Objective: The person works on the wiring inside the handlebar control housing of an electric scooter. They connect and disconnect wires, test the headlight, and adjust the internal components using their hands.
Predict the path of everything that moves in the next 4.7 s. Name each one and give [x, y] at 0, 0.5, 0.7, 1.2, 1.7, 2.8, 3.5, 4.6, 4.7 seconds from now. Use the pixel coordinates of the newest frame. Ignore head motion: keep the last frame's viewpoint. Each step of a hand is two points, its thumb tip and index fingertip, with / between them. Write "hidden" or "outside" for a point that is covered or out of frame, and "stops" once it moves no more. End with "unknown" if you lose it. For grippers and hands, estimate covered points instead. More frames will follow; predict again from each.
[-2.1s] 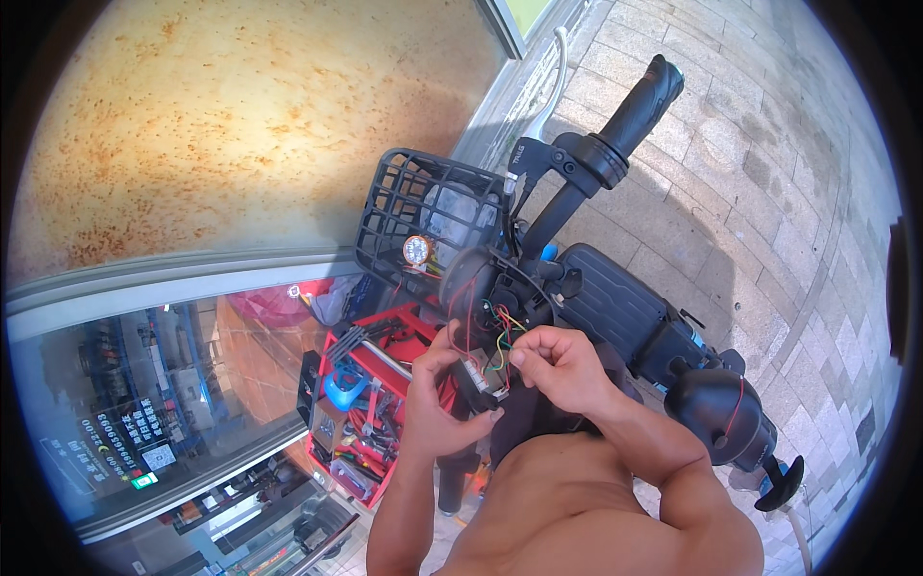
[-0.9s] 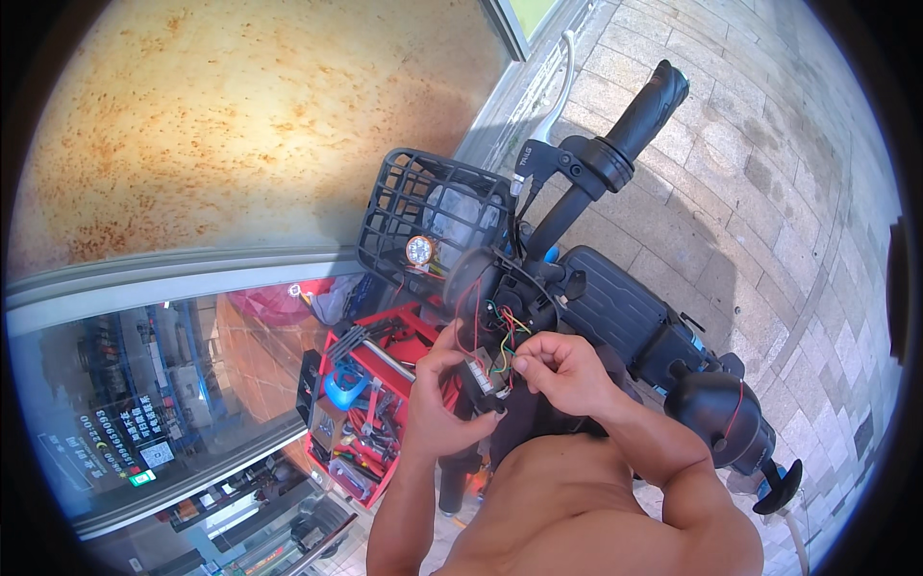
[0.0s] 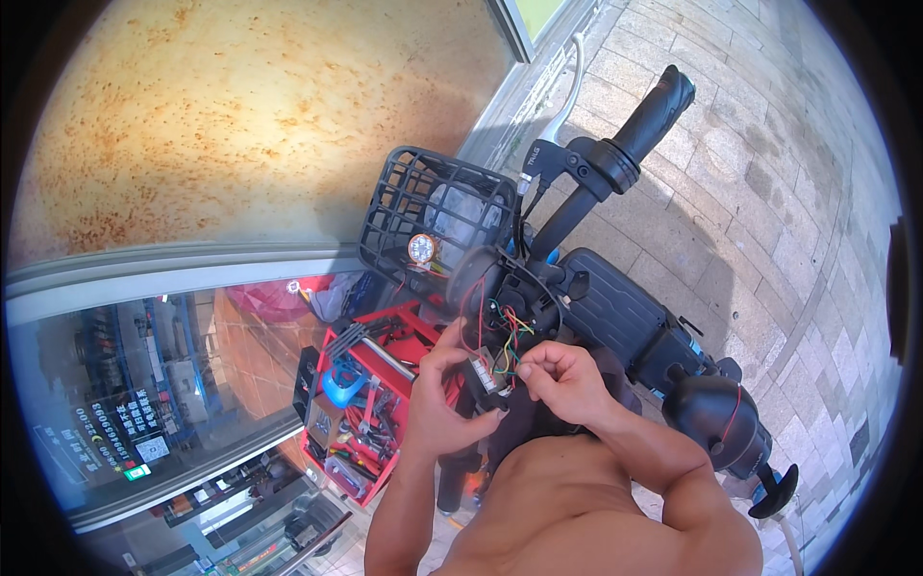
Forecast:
black display cover with circuit board: [482, 384] [482, 384] [482, 384] [484, 384] [485, 383] [501, 387] [514, 389] [522, 385] [524, 383]
left hand: [501, 408]/[466, 353] [501, 409]/[464, 352] [502, 409]/[466, 351] [503, 410]/[470, 351] [505, 410]/[471, 351] [521, 412]/[491, 357] [528, 418]/[496, 363] [538, 415]/[504, 358] [538, 414]/[507, 359]
right hand: [520, 368]/[516, 371] [516, 370]/[513, 371] [512, 371]/[509, 370] [531, 354]/[529, 343] [541, 332]/[529, 317] [538, 328]/[506, 309] [566, 325]/[526, 321] [529, 304]/[528, 293] [531, 302]/[530, 295]

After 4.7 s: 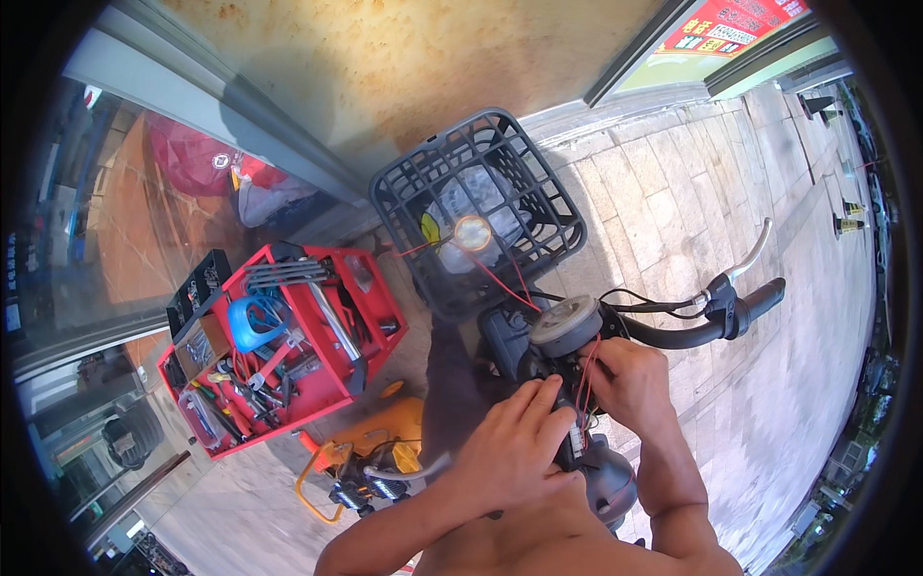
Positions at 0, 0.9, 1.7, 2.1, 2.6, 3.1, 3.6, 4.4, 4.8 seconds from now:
black display cover with circuit board: [571, 439] [581, 431] [572, 444] [558, 437] [536, 423] [535, 425] [617, 377] [624, 357] [620, 359]
bundle of colored wires: [587, 384] [593, 381] [592, 389] [608, 389] stops
left hand: [569, 469]/[568, 413] [576, 473]/[576, 414] [569, 472]/[570, 412] [561, 466]/[562, 406] [544, 453]/[539, 393] [551, 455]/[538, 383] [609, 404]/[588, 332] [611, 371]/[606, 315] [522, 405]/[520, 342]
right hand: [587, 361]/[590, 354] [600, 366]/[598, 354] [592, 381]/[597, 362] [628, 369]/[624, 357] [611, 404]/[614, 393] [546, 461]/[575, 435] [611, 402]/[625, 389] [650, 377]/[641, 365] [635, 381]/[631, 364]

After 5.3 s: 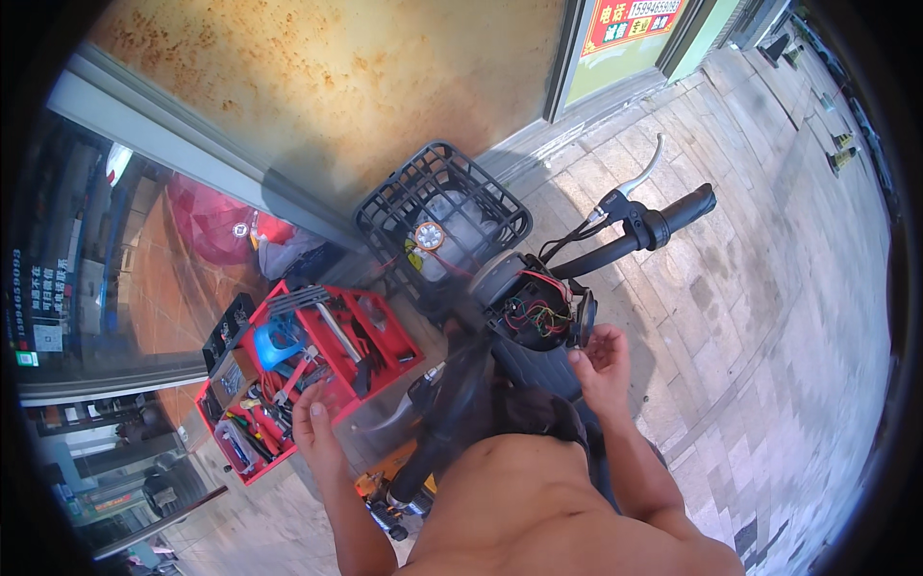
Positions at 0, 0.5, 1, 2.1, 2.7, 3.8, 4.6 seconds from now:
black display cover with circuit board: [583, 318] [597, 301] [609, 308] [609, 304] [604, 306] [609, 318] [627, 335]
left hand: [315, 402]/[315, 385] [409, 444]/[410, 441] [416, 437]/[421, 436] [420, 432]/[422, 434] [406, 436]/[409, 437] [408, 431]/[390, 404] [468, 452]/[458, 426]
right hand: [570, 353]/[594, 330] [597, 325]/[606, 320] [598, 334]/[609, 322] [609, 329]/[609, 333] [601, 332]/[603, 336] [597, 346]/[605, 343] [606, 353]/[611, 333]

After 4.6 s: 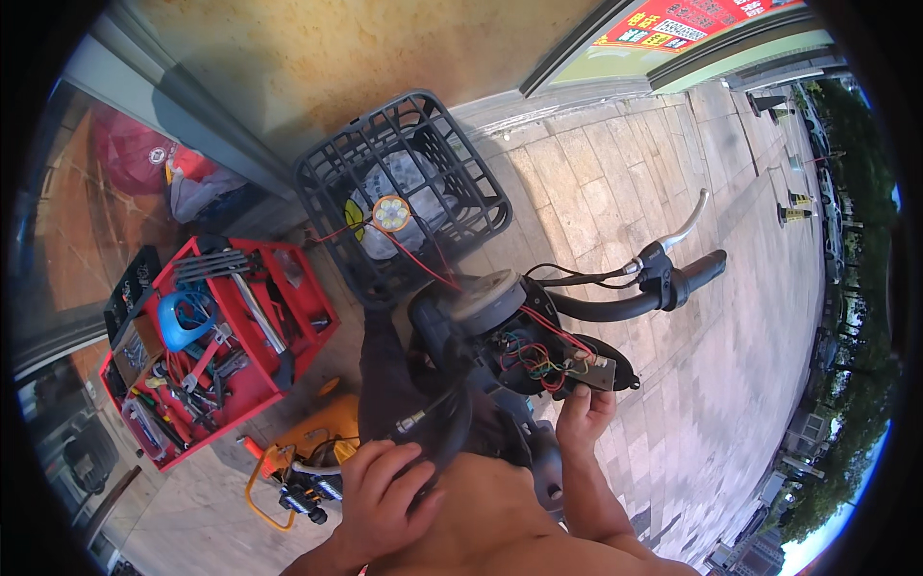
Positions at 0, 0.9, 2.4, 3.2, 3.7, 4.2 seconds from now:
left hand: [436, 492]/[427, 469] [432, 491]/[423, 465] [444, 364]/[452, 353] [450, 353]/[458, 339] [446, 351]/[456, 338] [469, 355]/[483, 342]
right hand: [578, 387]/[583, 364] [574, 376]/[578, 371] [519, 347]/[534, 334] [522, 350]/[528, 344] [523, 351]/[529, 345] [523, 347]/[530, 336]

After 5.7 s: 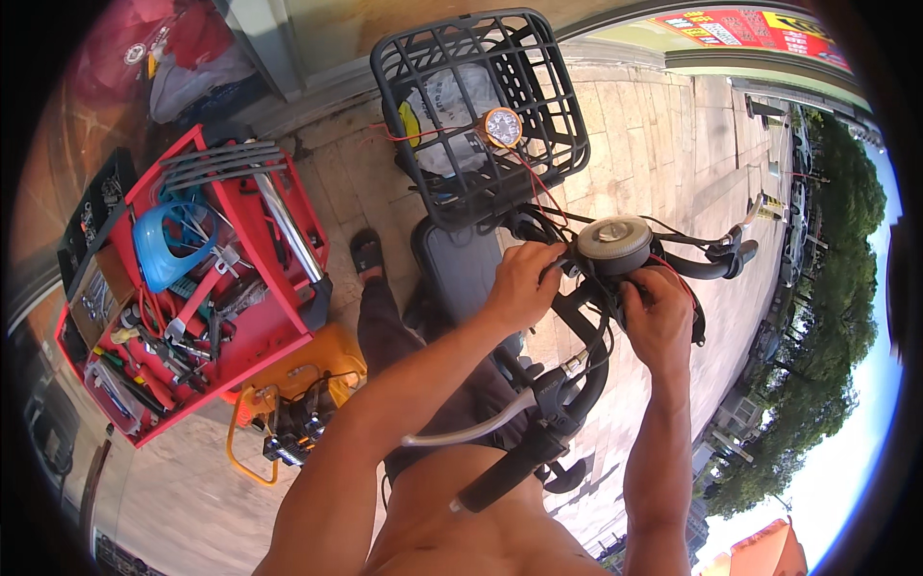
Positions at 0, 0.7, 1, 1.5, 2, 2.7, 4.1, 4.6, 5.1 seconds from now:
left hand: [553, 272]/[561, 251] [543, 235]/[544, 243] [546, 223]/[550, 234] [523, 228]/[524, 232] [497, 272]/[497, 274] [444, 345]/[447, 342] [420, 394]/[413, 392] stops
right hand: [628, 283]/[630, 274] [629, 283]/[634, 273] [630, 282]/[634, 272] [655, 299]/[650, 279] [629, 290]/[634, 279] [639, 292]/[642, 277] [654, 274]/[653, 264] [666, 279]/[667, 272] [665, 279]/[664, 273]

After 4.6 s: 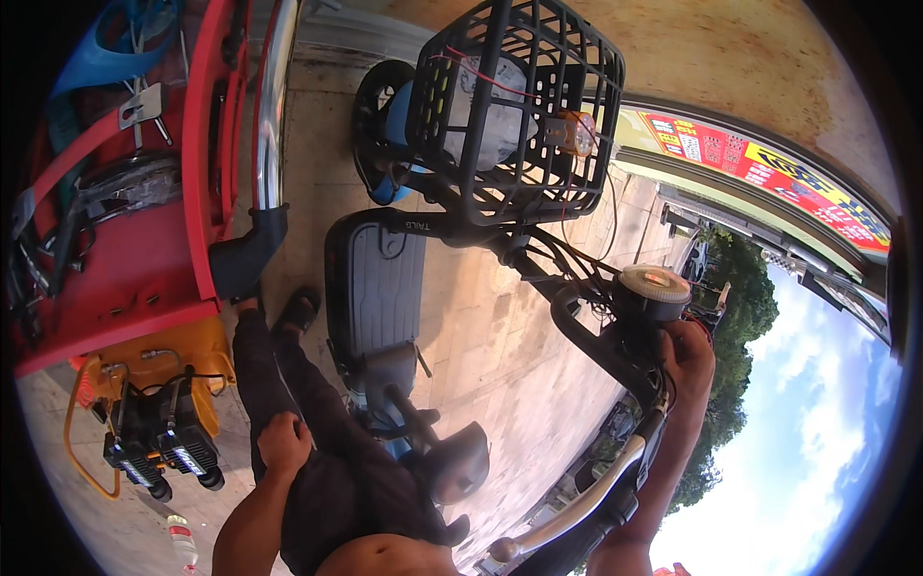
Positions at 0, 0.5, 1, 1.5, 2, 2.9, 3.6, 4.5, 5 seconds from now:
right hand: [661, 336]/[662, 329] [661, 335]/[660, 329] [666, 338]/[662, 332] [655, 338]/[649, 328] [642, 324]/[639, 313] [622, 327]/[622, 320] [620, 337]/[624, 323] [618, 338]/[623, 326] [624, 332]/[627, 322]

